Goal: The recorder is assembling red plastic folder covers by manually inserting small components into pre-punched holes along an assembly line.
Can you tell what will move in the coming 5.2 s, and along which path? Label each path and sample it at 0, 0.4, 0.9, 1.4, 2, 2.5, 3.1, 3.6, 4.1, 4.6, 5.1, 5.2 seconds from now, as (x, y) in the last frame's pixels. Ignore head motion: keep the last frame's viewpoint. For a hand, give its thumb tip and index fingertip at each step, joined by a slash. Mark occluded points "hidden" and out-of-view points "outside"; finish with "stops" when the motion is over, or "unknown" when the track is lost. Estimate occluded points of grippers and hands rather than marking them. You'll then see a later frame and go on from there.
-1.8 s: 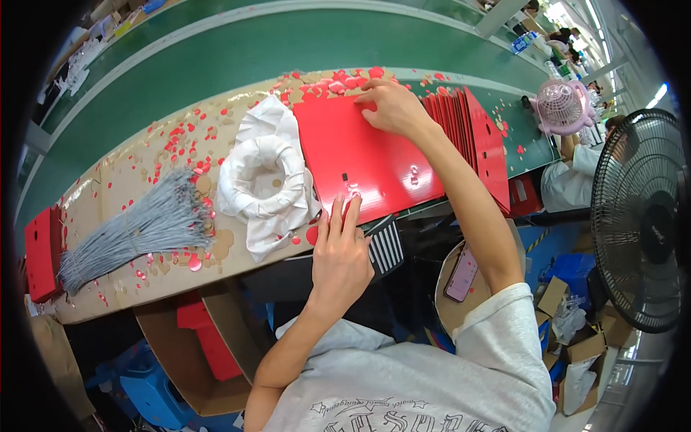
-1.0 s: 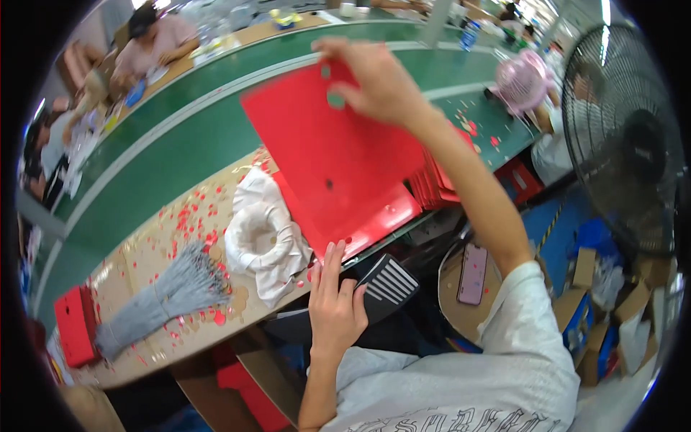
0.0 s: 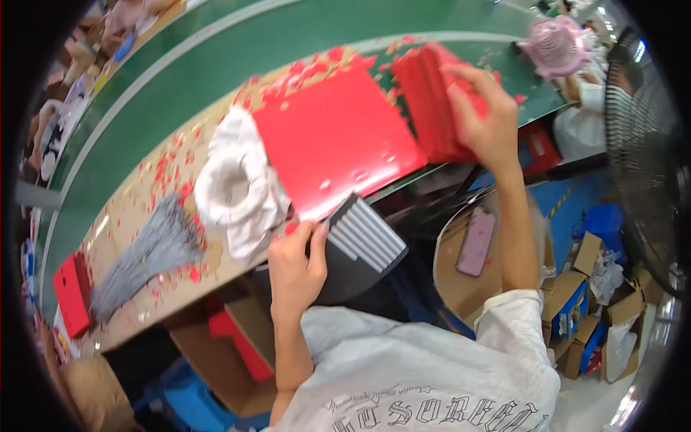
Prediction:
red folder cover: (335, 138) (335, 138) (335, 138) (335, 138) (335, 138) (335, 138) (335, 138) (336, 143) (348, 17) (477, 104) (471, 108) (471, 108)
black sheet with white stripes: (345, 251) (308, 259) (315, 253) (339, 265) (356, 246) (356, 246) (356, 246) (356, 246) (350, 286) (362, 280) stops
left hand: (323, 228)/(320, 234) (287, 212)/(286, 230) (281, 206)/(287, 230) (317, 236)/(316, 237) (341, 221)/(338, 217) (347, 223)/(341, 210) (347, 220)/(341, 208) (348, 218)/(342, 210) (299, 250)/(305, 254) (321, 236)/(325, 241) stops
right hand: (458, 92)/(449, 67) (346, 259)/(336, 248) (342, 263)/(333, 250) (356, 194)/(355, 189) (324, 166)/(324, 163) (333, 130)/(332, 109) (326, 103)/(325, 90) (337, 100)/(317, 74) outside (475, 77)/(465, 61) (509, 102)/(517, 121) (512, 106)/(514, 127)

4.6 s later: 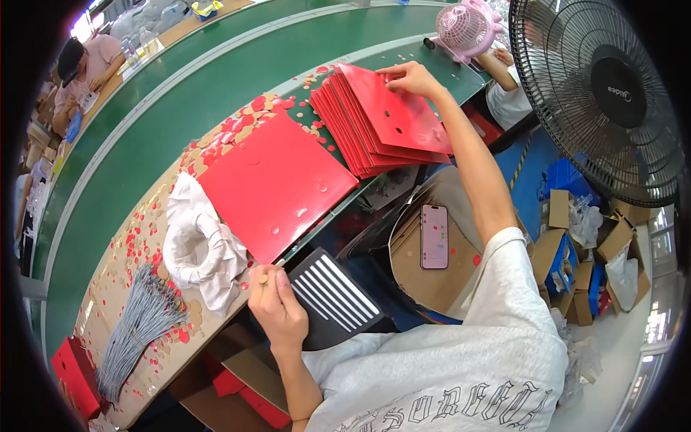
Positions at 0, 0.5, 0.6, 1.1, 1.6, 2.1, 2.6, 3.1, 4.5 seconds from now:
red folder cover: (397, 110) (393, 115) (393, 115) (395, 107) (349, 105) stops
black sheet with white stripes: (326, 302) (326, 299) (324, 302) (316, 303) (306, 287) (295, 289) (294, 291) (318, 284) (318, 284)
stack of red folder covers: (369, 124) (369, 124) (369, 124) (373, 118) (350, 118) stops
left hand: (279, 274)/(284, 278) (276, 274)/(283, 277) (276, 274)/(283, 277) (273, 274)/(279, 280) (276, 256)/(278, 269) (260, 241)/(270, 256) (255, 255)/(265, 267) (302, 255)/(298, 259) (303, 255)/(299, 252)
right hand: (387, 86)/(375, 73) (426, 98)/(440, 112) (429, 100)/(439, 119) (432, 103)/(444, 119) (403, 101)/(409, 84) (328, 280)/(317, 272) (324, 289)/(314, 285) (270, 211)/(269, 209) (247, 136)/(232, 125)

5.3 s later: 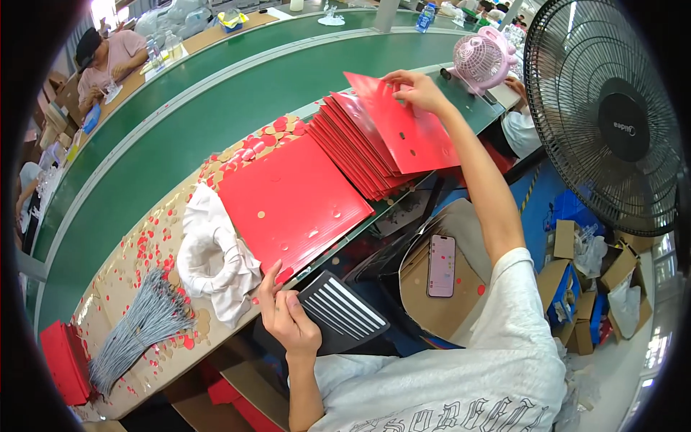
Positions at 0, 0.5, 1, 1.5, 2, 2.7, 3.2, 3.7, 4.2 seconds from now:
red folder cover: (408, 124) (390, 135) stops
black sheet with white stripes: (335, 319) (334, 315) (312, 301) (300, 315) (307, 299) (316, 292) (317, 294) (317, 299) (298, 306)
left hand: (288, 292)/(296, 296) (287, 292)/(296, 294) (274, 290)/(280, 292) (256, 296)/(263, 311) (277, 293)/(272, 293) (276, 285)/(274, 295) (284, 282)/(283, 287) (288, 285)/(288, 291) (253, 295)/(255, 302)
right hand: (394, 95)/(383, 80) (382, 111)/(367, 100) (326, 332)/(296, 305) (328, 334)/(322, 324) (314, 334)/(297, 313) (312, 335)/(295, 309) (324, 334)/(306, 312) (321, 334)/(305, 302) (327, 334)/(318, 320)

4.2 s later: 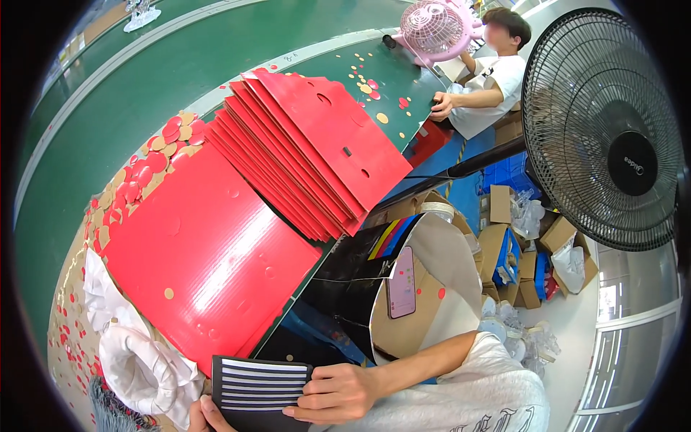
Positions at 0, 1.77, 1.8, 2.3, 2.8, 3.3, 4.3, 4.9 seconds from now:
red folder cover: (207, 254) (207, 254) (207, 254) (207, 254) (207, 254) (207, 254) (207, 254) (198, 264)
black sheet with white stripes: (259, 394) (262, 416) (262, 420) (285, 407) stops
left hand: (205, 397)/(207, 393) (203, 409)/(214, 413) (199, 410)/(215, 421) (253, 367)/(203, 346) (264, 354)/(223, 331) (254, 353)/(218, 329) (248, 339)/(217, 318) (246, 345)/(217, 325)
right hand: (304, 411)/(289, 405) outside/(308, 430) outside (198, 311)/(200, 304) (193, 302)/(196, 293) (189, 251)/(182, 218) (184, 197)/(171, 159) (170, 205)/(144, 186)

